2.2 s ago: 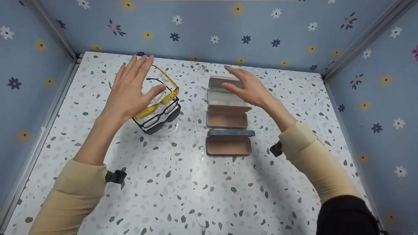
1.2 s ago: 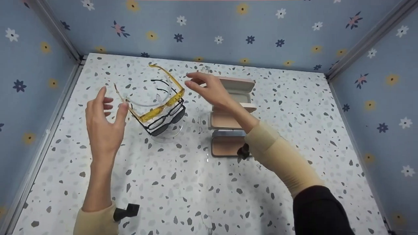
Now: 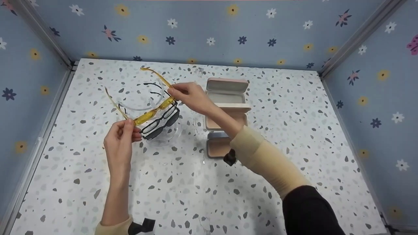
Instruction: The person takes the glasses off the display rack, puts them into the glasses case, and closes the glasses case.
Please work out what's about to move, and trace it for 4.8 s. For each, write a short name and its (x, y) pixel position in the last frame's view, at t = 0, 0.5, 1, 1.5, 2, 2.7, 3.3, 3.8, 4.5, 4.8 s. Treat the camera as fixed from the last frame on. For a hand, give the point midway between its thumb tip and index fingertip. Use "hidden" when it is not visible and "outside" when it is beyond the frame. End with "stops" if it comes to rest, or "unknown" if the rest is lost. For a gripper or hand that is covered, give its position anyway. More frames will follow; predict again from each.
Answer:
yellow sunglasses: (157, 109) (162, 106) (186, 102) (211, 105) (225, 113) (230, 118) stops
left hand: (129, 117) (133, 111) (159, 101) (184, 100) (199, 107) (202, 105) (204, 108) (205, 107) (210, 113) (210, 114)
right hand: (163, 88) (173, 83) (202, 83) (228, 90) (241, 100) (245, 108) stops

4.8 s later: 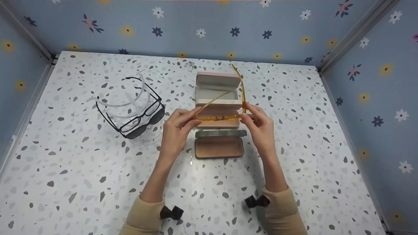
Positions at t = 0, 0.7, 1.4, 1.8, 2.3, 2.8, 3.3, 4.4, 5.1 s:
yellow sunglasses: (219, 118) (220, 117) (219, 117) (219, 117) (220, 118) (222, 128) (222, 143) (220, 148) (219, 149)
left hand: (196, 111) (196, 114) (196, 112) (193, 110) (194, 111) (196, 121) (196, 138) (195, 141) (192, 137)
right hand: (238, 105) (237, 106) (237, 107) (234, 110) (238, 110) (238, 120) (237, 136) (233, 140) (239, 137)

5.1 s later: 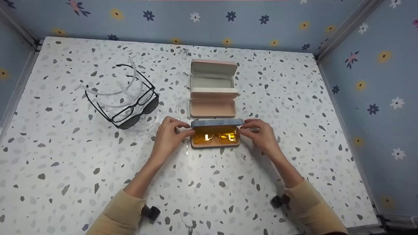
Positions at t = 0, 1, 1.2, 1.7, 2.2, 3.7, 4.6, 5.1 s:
left hand: (188, 126) (194, 123) (192, 123) (193, 126) (193, 132) (154, 121) (91, 115) (97, 115)
right hand: (235, 126) (230, 120) (230, 124) (230, 127) (229, 133) (203, 101) (156, 82) (147, 83)

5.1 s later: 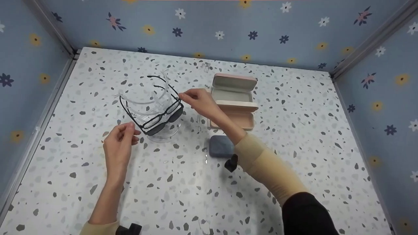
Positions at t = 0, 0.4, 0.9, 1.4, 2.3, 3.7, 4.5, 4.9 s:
black-framed clear-lens glasses: (163, 114) (163, 115) (168, 119) (192, 124) (222, 122) (235, 119) stops
left hand: (129, 121) (135, 120) (143, 126) (170, 135) (196, 126) (207, 110) (209, 109) (211, 108)
right hand: (175, 94) (174, 94) (178, 95) (197, 99) (234, 103) (252, 112) stops

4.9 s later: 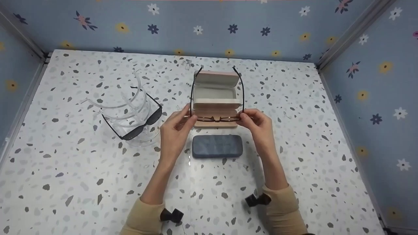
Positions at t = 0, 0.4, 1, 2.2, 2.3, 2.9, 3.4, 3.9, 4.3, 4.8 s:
left hand: (188, 107) (190, 110) (190, 111) (193, 113) (193, 113) (194, 113) (194, 114) stops

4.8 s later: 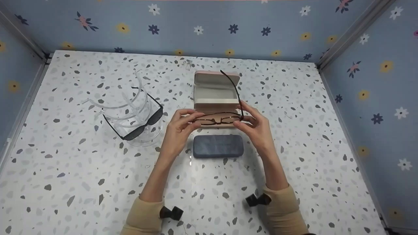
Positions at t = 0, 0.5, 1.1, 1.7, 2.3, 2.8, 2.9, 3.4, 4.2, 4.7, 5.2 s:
right hand: (232, 109) (232, 109) (232, 109) (231, 110) (231, 111) (230, 112) (230, 112) (229, 112) (228, 114) stops

